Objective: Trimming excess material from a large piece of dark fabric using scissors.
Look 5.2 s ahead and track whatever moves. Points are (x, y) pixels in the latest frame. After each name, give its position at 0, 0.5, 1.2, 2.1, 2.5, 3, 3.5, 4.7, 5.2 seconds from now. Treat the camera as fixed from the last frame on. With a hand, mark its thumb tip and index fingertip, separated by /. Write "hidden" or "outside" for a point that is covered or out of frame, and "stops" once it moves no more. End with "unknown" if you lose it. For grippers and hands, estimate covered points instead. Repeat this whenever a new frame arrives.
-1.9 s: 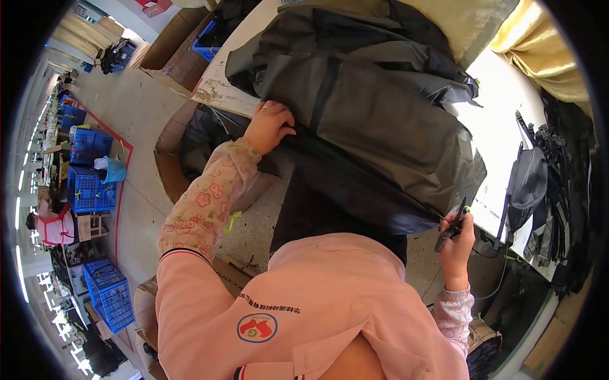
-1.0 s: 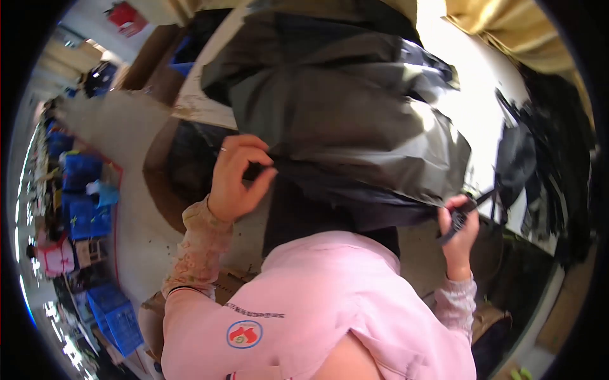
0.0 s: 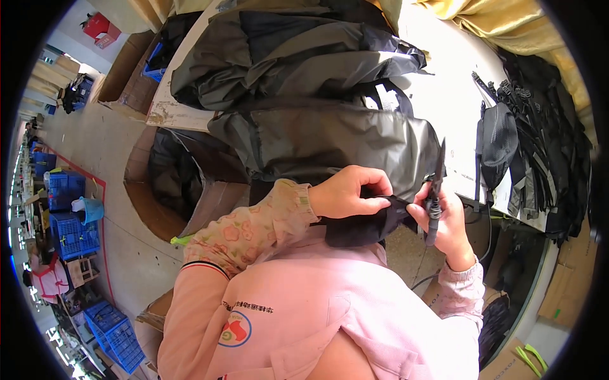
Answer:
black-handled scissors: (436, 193) (423, 208) (427, 211) (415, 67) (390, 63) (526, 189) (457, 151) hidden (443, 113)
dark olive and black fabric shell: (338, 152) (332, 156) (332, 158) (173, 175) (145, 183) stops
dark olive and black fabric shell: (295, 62) (295, 62) (295, 62) (281, 62) (291, 71) (389, 88) (300, 148) (344, 144) (309, 152)
left hand: (384, 206)/(386, 198) (379, 211)/(380, 206) (379, 211)/(380, 206) (143, 193)/(144, 181) (218, 83)/(213, 62) (451, 172)/(464, 156) (220, 122)/(223, 101) (180, 127)/(204, 110) (187, 129)/(175, 120)
right hand: (411, 210)/(423, 199) (429, 238)/(450, 210) (437, 232)/(453, 213) (397, 85)/(410, 71) (385, 88)/(390, 76) (496, 178)/(512, 167) (437, 159)/(445, 152) unknown

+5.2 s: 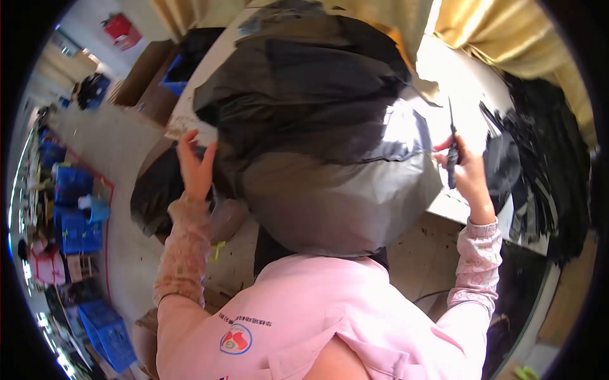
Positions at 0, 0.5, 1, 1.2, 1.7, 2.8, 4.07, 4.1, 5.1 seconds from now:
black-handled scissors: (453, 149) (407, 156) (445, 167) (448, 164) (443, 160) (353, 173) (360, 181) (360, 181) (413, 239)
dark olive and black fabric shell: (328, 180) (329, 190) (344, 188) (340, 186) (345, 190) (328, 208) (331, 215) (331, 215) (344, 151)
left hand: (212, 145)/(200, 135) (267, 174)/(275, 158) (265, 160)/(267, 156) (265, 152)/(268, 151) (282, 180)/(275, 166) (308, 184)/(309, 171) (319, 196)/(318, 182) (319, 195)/(319, 181) (288, 70)/(286, 64)
right hand: (445, 157)/(444, 144) (417, 169)/(416, 155) (435, 170)/(441, 168) (439, 170)/(445, 169) (434, 171)/(442, 166) (366, 200)/(384, 174) (382, 203)/(388, 182) (384, 202)/(389, 182) (392, 239)/(407, 232)

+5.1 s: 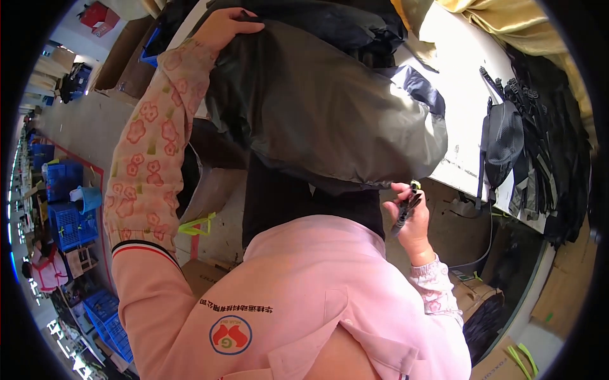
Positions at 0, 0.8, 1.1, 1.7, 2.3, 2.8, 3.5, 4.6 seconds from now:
black-handled scissors: (408, 205) (421, 157) (418, 172) (410, 189) (410, 182) (440, 170) (432, 165) (452, 155)
dark olive and black fabric shell: (328, 109) (312, 115) (312, 120) (315, 125) (306, 128) (319, 129) (286, 137) (338, 146)
left hand: (261, 27)/(259, 21) (361, 191)/(369, 173) (371, 188)/(373, 181) (369, 192)/(370, 185) (366, 193)/(365, 179) (234, 150)/(245, 142) (181, 151)/(196, 134) (276, 191)/(282, 176)
right hand: (386, 204)/(402, 197) (390, 176)/(398, 169) (397, 188)/(412, 181) (417, 209)/(438, 192) (394, 202)/(407, 189) (425, 175)/(433, 170) (419, 174)/(426, 168) (442, 162)/(450, 156)

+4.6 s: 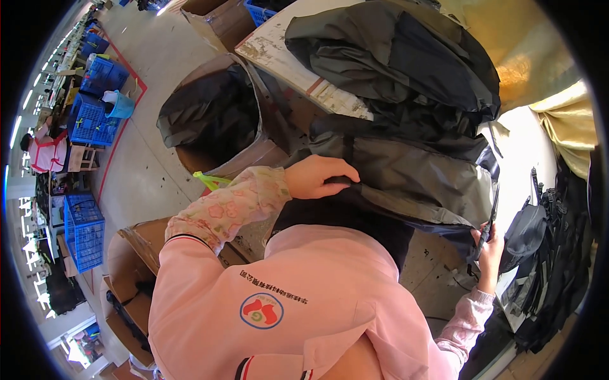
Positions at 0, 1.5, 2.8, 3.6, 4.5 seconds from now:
black-handled scissors: (486, 231) (425, 197) (433, 194) (479, 103) hidden
dark olive and black fabric shell: (409, 180) (396, 186) (394, 186) (209, 108) (209, 108)
dark olive and black fabric shell: (395, 57) (395, 57) (395, 57) (395, 57) (564, 253)
left hand: (343, 193)/(356, 182) (385, 174)/(386, 192) (374, 170)/(374, 187) (277, 68)/(268, 43) (512, 314)/(526, 293)
right hand: (476, 232)/(484, 230) (448, 209)/(462, 193) (447, 203)/(461, 194) (466, 107)/(482, 105) unknown

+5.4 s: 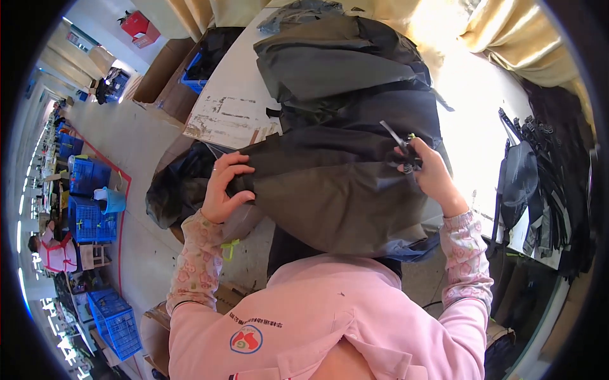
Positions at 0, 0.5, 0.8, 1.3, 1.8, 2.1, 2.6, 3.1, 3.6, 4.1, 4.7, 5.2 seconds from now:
black-handled scissors: (403, 148) (435, 156) (412, 156) (452, 155) (369, 188) (367, 192) (376, 193) (379, 199) (455, 218) (435, 220) (460, 205) (461, 199)
dark olive and black fabric shell: (338, 185) (350, 188) (349, 187) (363, 193) (353, 208) (350, 214) (351, 214) (353, 218) (352, 153) (367, 157) (346, 153) (337, 157)
left hand: (253, 194)/(248, 172) (260, 187)/(256, 182) (258, 184)/(255, 180) (293, 186)/(292, 178) (318, 205)/(318, 194) (324, 206)/(323, 197) (325, 207)/(325, 197) (332, 215)/(333, 205) (293, 68)/(293, 62) (317, 90)/(315, 74) (277, 168)/(289, 160) (262, 169)/(279, 157)
right hand: (403, 164)/(408, 152) (421, 163)/(427, 151) (402, 162)/(406, 153) (437, 169)/(447, 161) (385, 216)/(395, 180) (384, 219)/(395, 185) (389, 222)/(409, 191) (398, 223)/(412, 198) (436, 229)/(447, 215) (431, 224)/(434, 213) (445, 207)/(453, 202) (452, 206)/(457, 201)

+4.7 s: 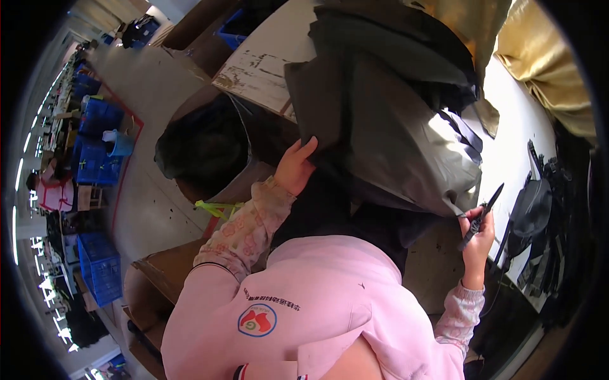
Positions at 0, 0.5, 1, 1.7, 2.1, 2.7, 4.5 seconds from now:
black-handled scissors: (479, 219) (479, 214) (487, 217) (439, 199) (404, 192) (419, 187) (516, 251)
dark olive and black fabric shell: (385, 138) (379, 139) (380, 143) (377, 165) (369, 164) (374, 161) (208, 145)
dark olive and black fabric shell: (404, 43) (404, 43) (404, 43) (404, 43) (404, 43) (404, 43) (435, 207)
left hand: (310, 137)/(323, 131) (297, 133)/(317, 125) (327, 196)/(333, 175) (340, 187)/(348, 181) (347, 197)/(355, 191) (335, 191)/(342, 184) (388, 182)/(401, 162)
right hand: (464, 217)/(472, 215) (469, 219)/(475, 214) (476, 216)/(482, 215) (432, 215)/(458, 190) (427, 214)/(437, 191) (432, 216)/(446, 195) (495, 247)/(507, 240)

